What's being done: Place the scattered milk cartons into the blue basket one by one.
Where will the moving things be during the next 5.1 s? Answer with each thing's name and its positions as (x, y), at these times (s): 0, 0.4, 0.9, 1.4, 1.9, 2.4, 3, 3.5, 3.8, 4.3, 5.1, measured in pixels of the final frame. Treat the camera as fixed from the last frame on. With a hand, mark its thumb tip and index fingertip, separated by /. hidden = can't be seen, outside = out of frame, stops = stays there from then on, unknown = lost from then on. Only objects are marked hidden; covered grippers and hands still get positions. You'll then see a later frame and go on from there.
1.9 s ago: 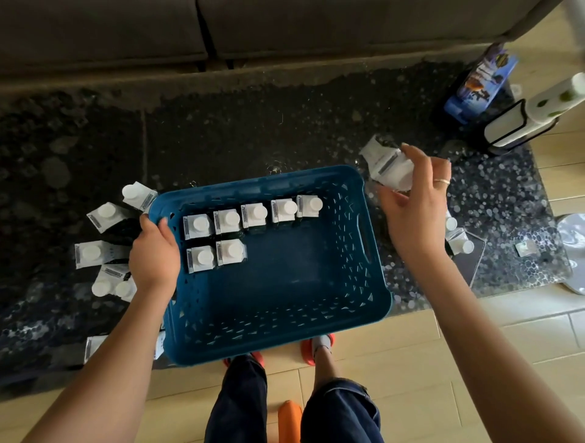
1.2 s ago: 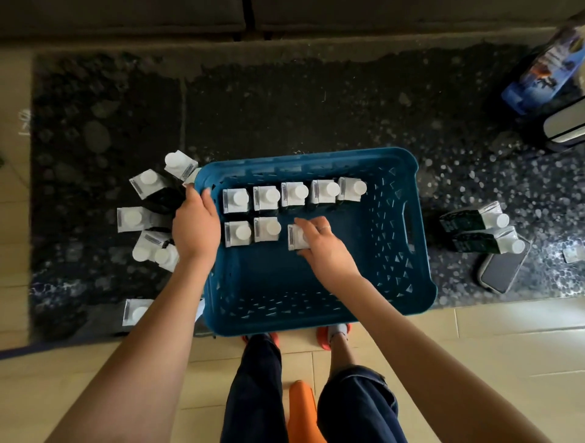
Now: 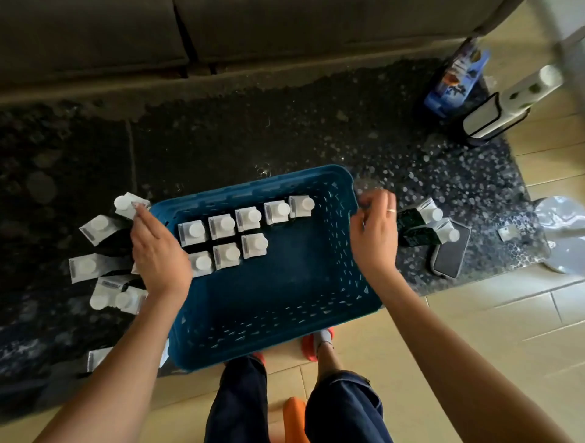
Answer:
white-capped milk carton: (420, 215) (420, 215) (418, 216) (400, 173) (305, 242) (274, 244) (275, 241) (277, 241) (282, 240) stops
white-capped milk carton: (433, 234) (433, 234) (433, 234) (433, 234) (433, 234) (433, 234) (433, 234) (433, 234) (433, 234) (428, 226) (416, 209)
left hand: (166, 244)/(137, 208) (172, 248)/(135, 207) (173, 250)/(137, 210) (172, 254)/(139, 207) (164, 252)/(138, 215) (164, 254)/(139, 219) (163, 255)/(138, 221) (163, 252)/(138, 219) (162, 257)/(139, 219) (161, 264)/(138, 220) (162, 266)/(140, 217)
right hand: (363, 212)/(362, 202) (411, 221)/(435, 189) (414, 221)/(427, 203) (386, 189)/(409, 154) (312, 253)/(296, 215) (283, 256)/(275, 235) (287, 256)/(275, 235) (283, 255)/(273, 232) (294, 234)/(291, 216) (421, 230)/(443, 204) (407, 218)/(432, 197)

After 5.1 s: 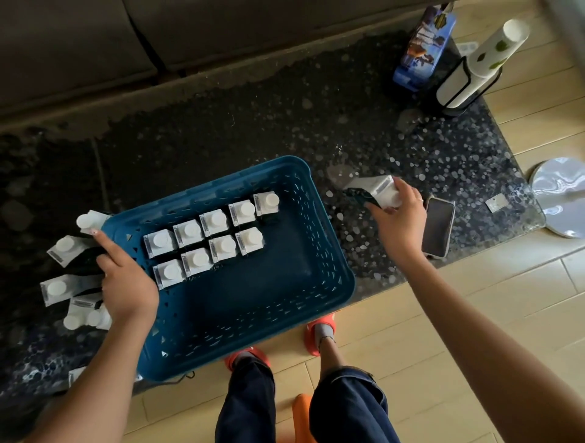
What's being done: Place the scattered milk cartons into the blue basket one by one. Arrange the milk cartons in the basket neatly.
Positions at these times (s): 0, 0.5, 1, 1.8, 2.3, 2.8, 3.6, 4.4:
blue plastic basket: (232, 268) (232, 268) (232, 268) (232, 268) (232, 268) (226, 263) (232, 232) (239, 229)
white-capped milk carton: (377, 191) (278, 212) (278, 236) (274, 230) (272, 230) (267, 211) stops
left hand: (127, 280)/(93, 234) (138, 299)/(106, 252) (135, 298)/(102, 252) (131, 301)/(101, 254) (132, 296)/(100, 253) (127, 274)/(134, 301) (123, 239)/(136, 261) (60, 289)/(29, 289)
right hand: (371, 201)/(395, 176) (289, 224)/(277, 186) (288, 245)/(273, 213) (288, 241)/(278, 216) (276, 247)/(273, 217) (315, 213)/(326, 197) (324, 184)/(327, 192) (103, 222)/(76, 199)

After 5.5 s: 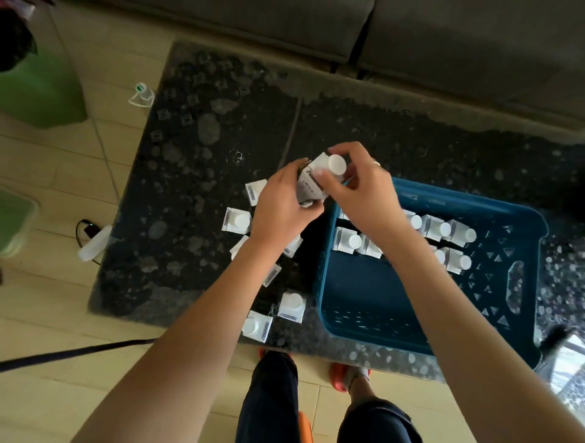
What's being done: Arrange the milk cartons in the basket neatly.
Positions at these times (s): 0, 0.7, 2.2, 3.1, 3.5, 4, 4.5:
white-capped milk carton: (317, 177) (403, 270) (341, 268) stops
white-capped milk carton: (308, 206) (308, 206) (308, 206) (308, 206) (308, 206) (297, 219) (294, 185)
left hand: (323, 197)/(306, 162) (342, 209)/(343, 206) (334, 214)/(325, 252) (334, 213)/(327, 252) (330, 225)/(325, 250) (315, 237)/(322, 249) (331, 218)/(327, 252)
right hand: (313, 171)/(328, 152) (386, 295)/(403, 253) (339, 279)/(351, 259) (338, 283)/(350, 259) (355, 210)/(355, 193) (307, 226)/(298, 212) (300, 199)/(293, 172)

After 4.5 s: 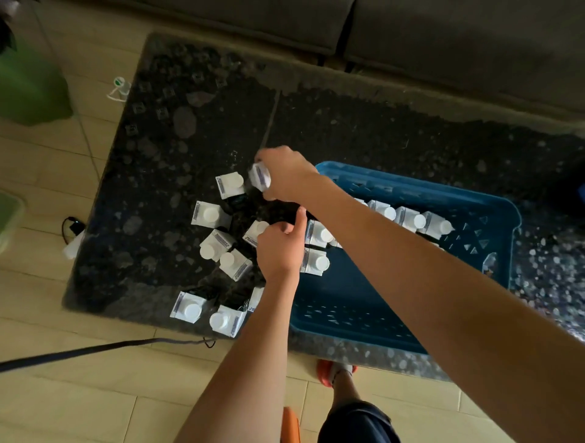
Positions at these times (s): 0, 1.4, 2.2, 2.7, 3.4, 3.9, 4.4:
white-capped milk carton: (261, 176) (343, 266) stops
white-capped milk carton: (230, 185) (230, 185) (230, 185) (224, 189) (372, 203) (384, 280) (366, 276)
left hand: (298, 210)/(291, 244) (300, 206)/(291, 244) (287, 230)/(296, 243) unknown
right hand: (267, 191)/(261, 163) (330, 279)/(352, 262) (289, 184)/(271, 157) (242, 201)/(216, 166) (374, 235)/(388, 178) (382, 300)/(394, 271) (365, 292)/(366, 264)

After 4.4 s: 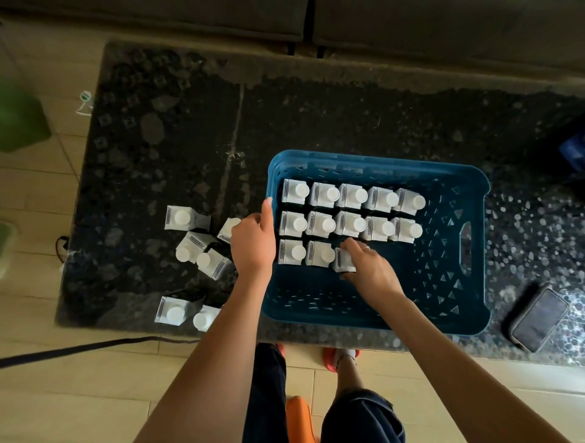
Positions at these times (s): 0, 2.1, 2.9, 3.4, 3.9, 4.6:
white-capped milk carton: (183, 217) (196, 160) (405, 264) (376, 265) (370, 263) (370, 264)
left hand: (265, 198)/(267, 237) (264, 217)/(266, 235) (266, 198)/(266, 238) stops
right hand: (345, 276)/(344, 249) (212, 174)/(192, 153) (409, 280)/(402, 243) (385, 279)/(368, 249) (376, 278)/(366, 246) (357, 279)/(360, 235)

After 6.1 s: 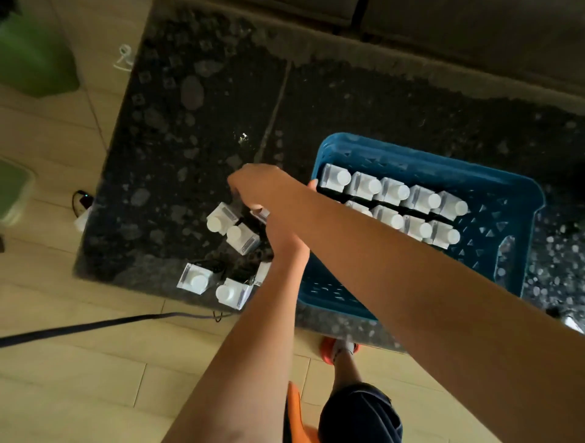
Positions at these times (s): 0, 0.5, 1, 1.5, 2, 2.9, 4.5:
white-capped milk carton: (261, 214) (256, 215) (293, 145) (505, 249) (455, 273) (436, 265) (427, 270)
right hand: (251, 195)/(240, 189) (265, 219)/(259, 205) (293, 161)/(293, 127) (501, 261)/(511, 228) (439, 284)/(460, 262) (416, 273)/(439, 256) (228, 230)/(204, 221)

